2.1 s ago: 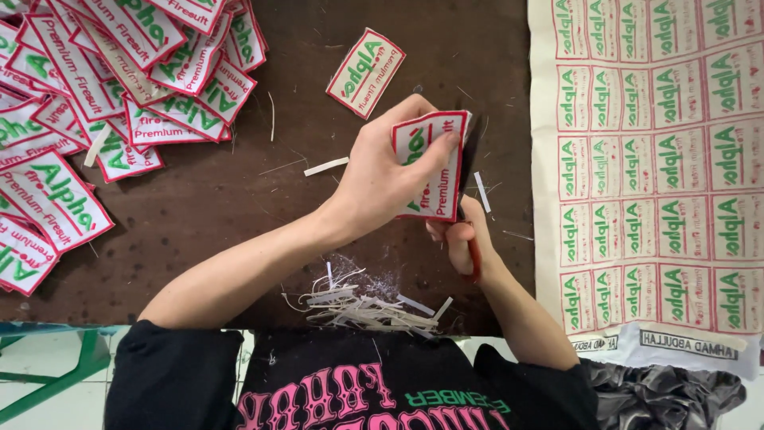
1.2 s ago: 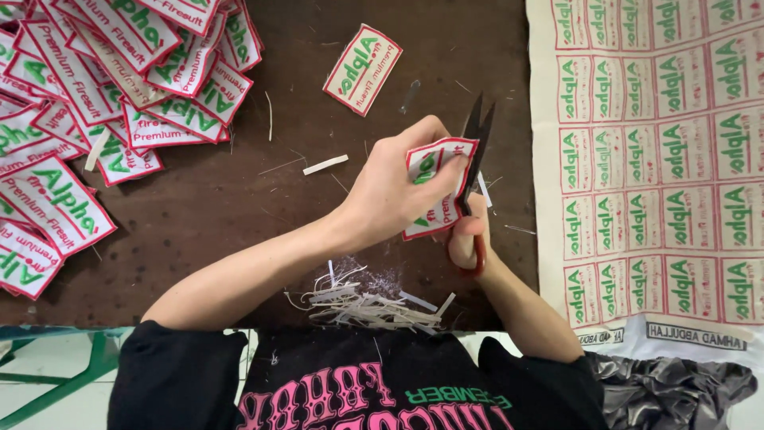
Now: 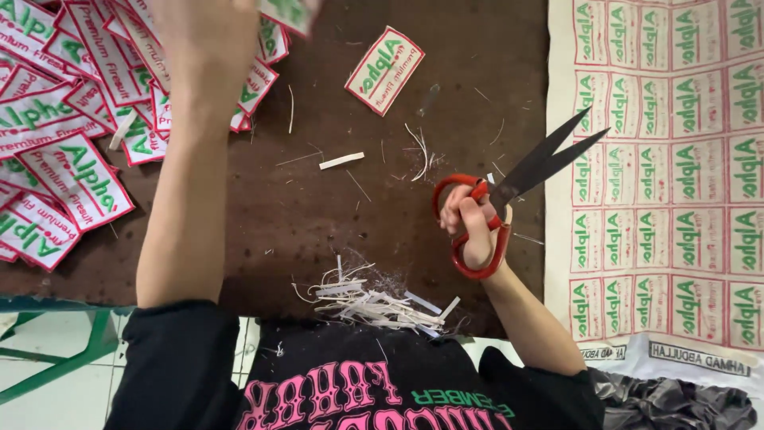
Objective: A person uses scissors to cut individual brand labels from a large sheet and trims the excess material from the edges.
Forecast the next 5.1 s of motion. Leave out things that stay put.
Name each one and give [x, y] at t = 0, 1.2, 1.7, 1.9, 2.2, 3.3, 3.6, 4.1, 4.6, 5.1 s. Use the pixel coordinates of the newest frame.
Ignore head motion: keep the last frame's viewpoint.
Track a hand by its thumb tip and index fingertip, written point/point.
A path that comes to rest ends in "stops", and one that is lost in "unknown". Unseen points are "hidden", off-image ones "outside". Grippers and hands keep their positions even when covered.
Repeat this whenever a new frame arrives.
red-handled scissors: [504, 193] [500, 174] [514, 182] [523, 185] [484, 197] [469, 190] [468, 190] [467, 193] stops
red-bordered Alpha label: [384, 70] [456, 132] [459, 145] [462, 144] [442, 87] [433, 83] [432, 82] [436, 93] [441, 102] [448, 117]
right hand: [464, 198]/[454, 210] [458, 187]/[450, 202] [463, 186]/[458, 216] [473, 187]/[460, 220] [491, 216]/[448, 217] [486, 226]/[465, 232] [484, 227]/[464, 233] [476, 230]/[455, 230] [474, 232]/[445, 229] [476, 233]/[441, 222]

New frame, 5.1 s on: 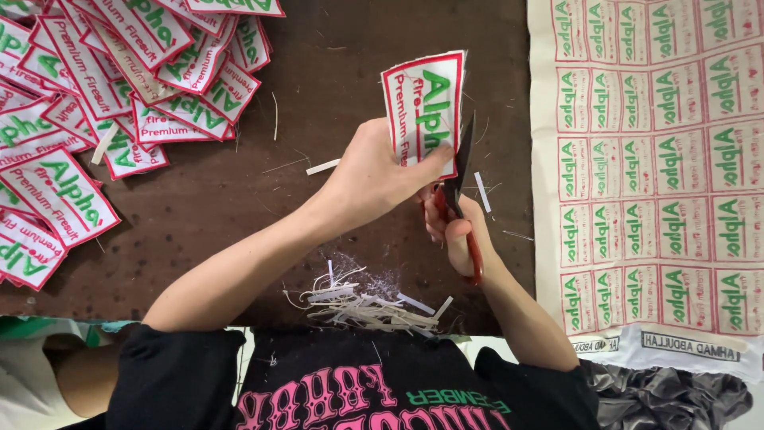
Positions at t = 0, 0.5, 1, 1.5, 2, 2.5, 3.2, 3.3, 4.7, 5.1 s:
red-handled scissors: [454, 197] [455, 193] [456, 199] [458, 201] [460, 204] [465, 204] [462, 204] [461, 206] [467, 195] [479, 176]
red-bordered Alpha label: [425, 117] [424, 114] [429, 129] [429, 142] [432, 148] [434, 155] [428, 168] [429, 170] [436, 185] [409, 175]
left hand: [446, 148]/[441, 161] [449, 139]/[447, 143] [451, 151]/[448, 156] [452, 147]/[449, 152] [451, 153]/[452, 156] [461, 152]/[454, 147] [451, 154]/[444, 149] [452, 158]/[446, 153] [459, 165]/[453, 163] [437, 162]/[432, 153]
right hand: [462, 231]/[429, 221] [461, 228]/[434, 229] [465, 229]/[432, 231] [465, 239]/[431, 228] [467, 240]/[439, 238] [468, 234]/[444, 238] [463, 236]/[444, 239] [467, 239]/[443, 240] [478, 230]/[435, 240] [469, 182]/[437, 210]

